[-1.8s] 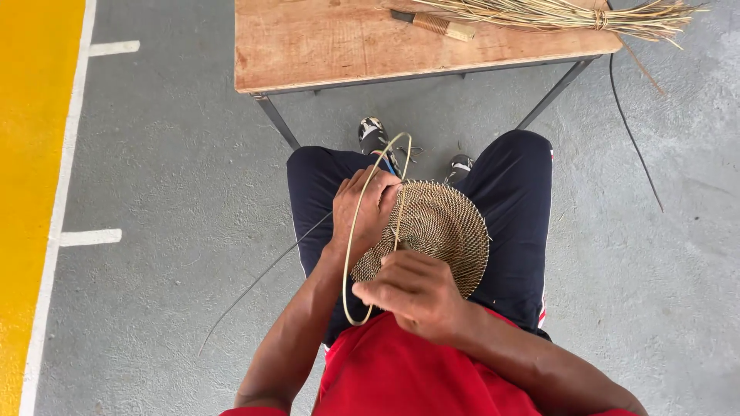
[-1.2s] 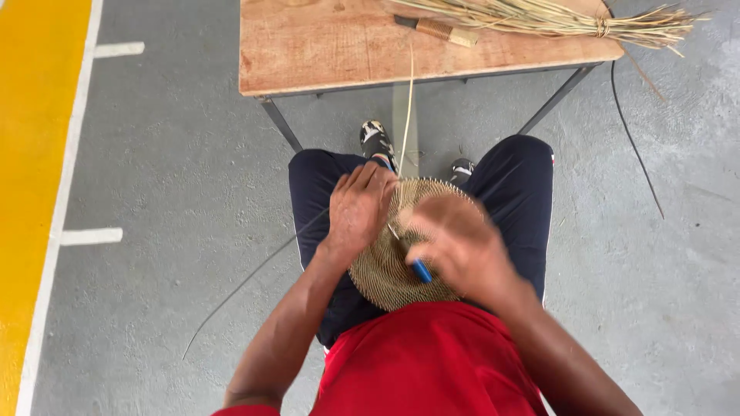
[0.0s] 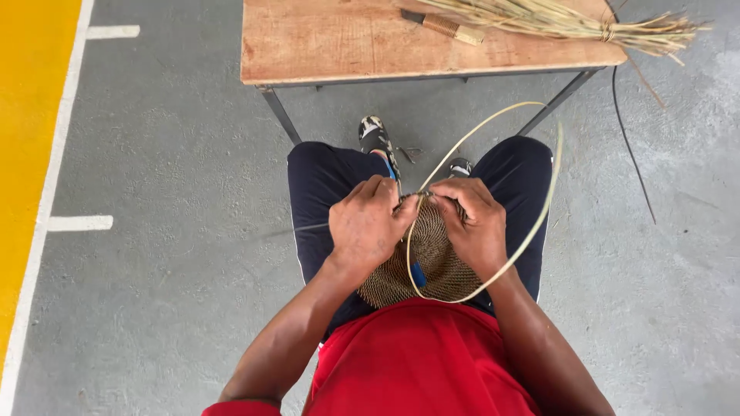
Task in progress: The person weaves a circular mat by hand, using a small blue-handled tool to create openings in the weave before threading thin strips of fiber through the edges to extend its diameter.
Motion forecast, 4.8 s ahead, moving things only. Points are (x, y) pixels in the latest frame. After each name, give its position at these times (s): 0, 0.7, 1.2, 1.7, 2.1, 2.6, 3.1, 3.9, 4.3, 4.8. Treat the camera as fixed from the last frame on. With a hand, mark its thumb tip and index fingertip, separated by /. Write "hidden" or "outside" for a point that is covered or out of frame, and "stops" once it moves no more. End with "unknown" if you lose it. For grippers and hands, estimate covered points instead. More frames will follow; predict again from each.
pale fiber strip: (558, 125) (604, 129) (616, 126) (572, 129) (570, 140) (572, 152) (589, 147) (542, 153) (552, 147) (487, 63)
dark fiber strip: (295, 230) (251, 265) (235, 246) (175, 245) (238, 248) (258, 256) (256, 268) (254, 269) (239, 249) (264, 256)
left hand: (416, 197)/(390, 196) (407, 192)/(394, 194) (380, 196)/(362, 201) (398, 194)/(388, 178) (413, 198)/(385, 193) (398, 197)/(397, 194) (401, 195)/(403, 189) (396, 192)/(396, 187) stops
right hand: (434, 201)/(436, 191) (431, 196)/(439, 186) (442, 197)/(439, 187) (440, 202)/(428, 192) (438, 202)/(428, 191) (440, 199)/(443, 173) (431, 199)/(433, 188) (455, 197)/(454, 181) (413, 244)/(410, 236) (420, 201)/(415, 202)

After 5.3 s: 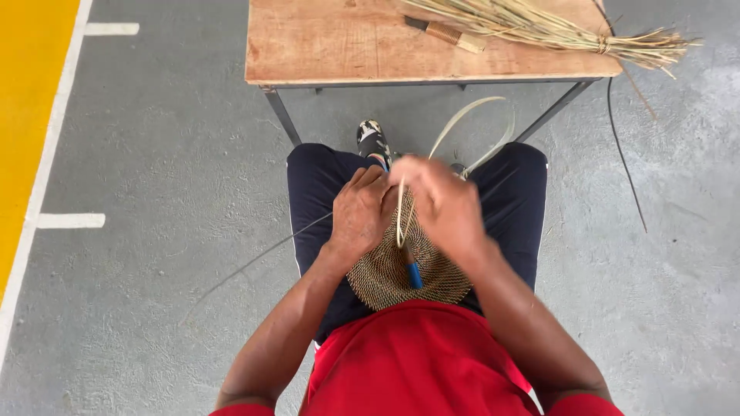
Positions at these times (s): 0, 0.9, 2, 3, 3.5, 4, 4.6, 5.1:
pale fiber strip: (472, 106) (431, 191) (413, 195) (422, 230) (395, 257) (353, 137) (414, 179) (401, 171)
left hand: (395, 191)/(392, 185) (403, 191)/(401, 187) (404, 187)/(408, 181) (403, 185)/(409, 178) (405, 188)/(402, 183) (396, 190)/(407, 181) (395, 186)/(395, 179) (391, 190)/(392, 186)
right hand: (409, 175)/(400, 167) (417, 179)/(415, 175) (398, 270)/(387, 271) (401, 231)/(393, 224) (388, 320)/(376, 312) (408, 212)/(407, 196) (371, 309)/(360, 305) (405, 169)/(403, 158)

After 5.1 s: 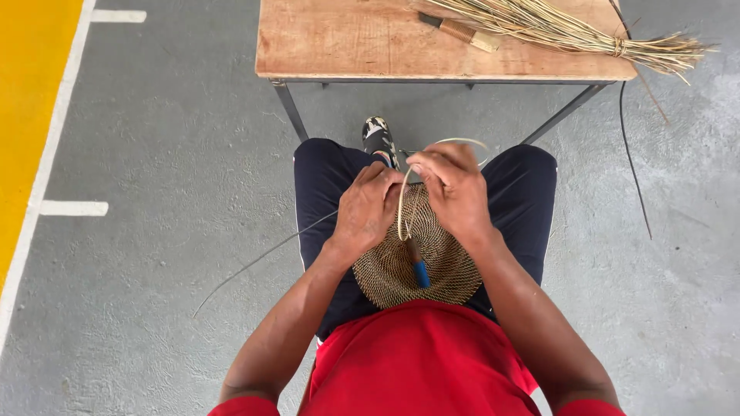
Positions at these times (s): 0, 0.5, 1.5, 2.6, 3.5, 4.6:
pale fiber strip: (410, 169) (429, 186) (421, 174) (435, 217) (400, 163) (453, 103)
left hand: (399, 187)/(400, 183) (404, 188)/(403, 185) (405, 188)/(401, 185) (406, 186)/(413, 175) (409, 188)/(408, 179) (394, 192)/(407, 178)
right hand: (415, 167)/(413, 155) (421, 173)/(419, 168) (418, 173)/(413, 166) (402, 289)/(389, 264) (401, 260)/(392, 252) (414, 193)/(415, 188)

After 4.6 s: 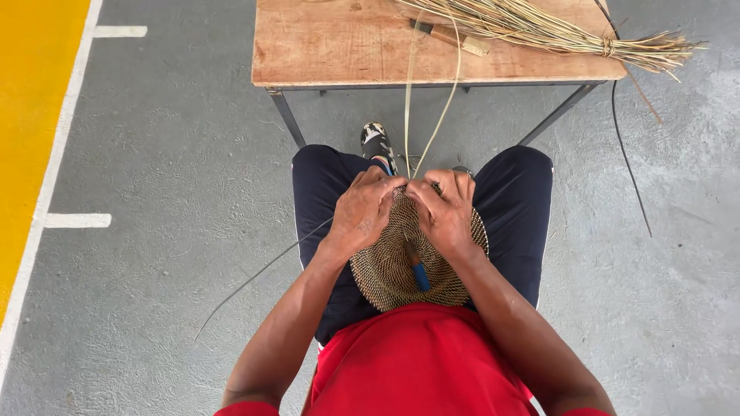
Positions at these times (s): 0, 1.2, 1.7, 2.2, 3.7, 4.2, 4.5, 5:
pale fiber strip: (445, 104) (434, 182) (429, 180) (423, 179) (444, 181) (445, 179) (426, 173) (410, 191)
dark fiber strip: (259, 273) (259, 262) (257, 261) (267, 261) (266, 267) (267, 267) (262, 257) (259, 259)
left hand: (390, 194)/(402, 179) (402, 193)/(400, 190) (402, 192)/(400, 189) (401, 191)/(406, 182) (401, 194)/(401, 188) (401, 193)/(402, 188) (410, 188)/(408, 182) (405, 187)/(404, 181)
right hand: (410, 195)/(410, 190) (420, 174)/(418, 166) (414, 181)/(410, 181) (410, 208)/(410, 191) (425, 166)/(423, 159) (426, 169)/(424, 161) (429, 179)/(425, 157) (407, 250)/(400, 245)

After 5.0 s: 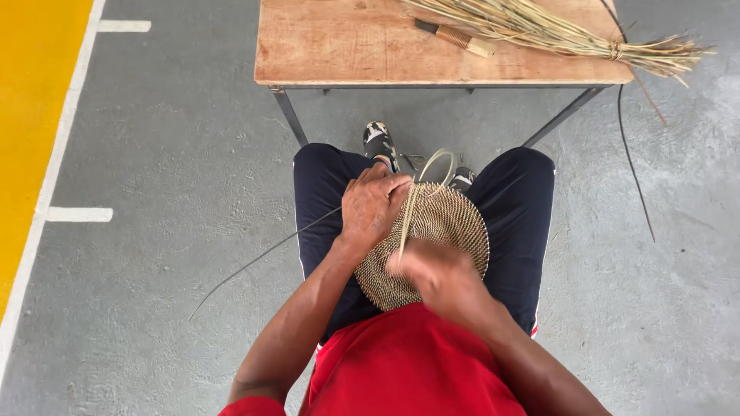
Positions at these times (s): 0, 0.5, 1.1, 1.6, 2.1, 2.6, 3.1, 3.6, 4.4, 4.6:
pale fiber strip: (414, 191) (422, 217) (404, 185) (445, 170) (421, 172) (414, 176) (442, 179) (434, 179) (424, 200) (438, 181)
dark fiber strip: (261, 255) (266, 250) (263, 241) (276, 258) (269, 268) (268, 256) stops
right hand: (410, 249)/(403, 244) (412, 281)/(394, 278) (409, 272)/(397, 259) (417, 242)/(412, 222) (386, 320)/(371, 318) (425, 164)/(417, 151) (419, 170)/(418, 163) (417, 179)/(414, 175) (401, 289)/(386, 273) (410, 240)/(407, 223)

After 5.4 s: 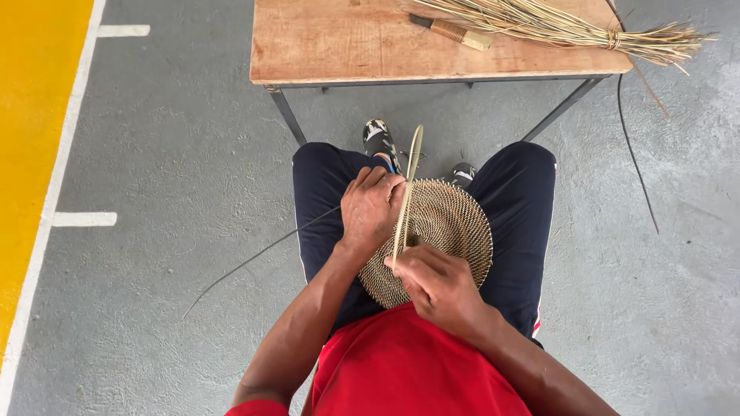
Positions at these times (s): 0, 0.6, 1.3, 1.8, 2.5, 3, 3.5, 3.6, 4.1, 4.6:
pale fiber strip: (408, 191) (452, 151) (497, 167) (485, 168) (489, 161) (490, 157) (484, 106) (481, 102) (447, 141) (445, 171)
dark fiber strip: (259, 253) (252, 228) (228, 278) (273, 260) (250, 280) (258, 258) (260, 266) stops
left hand: (403, 184)/(399, 187) (401, 179)/(397, 178) (402, 194)/(380, 198) (407, 190)/(377, 194) (385, 191)/(379, 189) (399, 186)/(399, 182) stops
right hand: (401, 270)/(390, 259) (446, 191)/(441, 175) (434, 188)/(438, 182) (431, 188)/(437, 182) (435, 185)/(436, 179) (436, 188)/(439, 184) (423, 199)/(423, 185) (424, 187)/(426, 178) (391, 234)/(388, 212) (430, 164)/(429, 156)

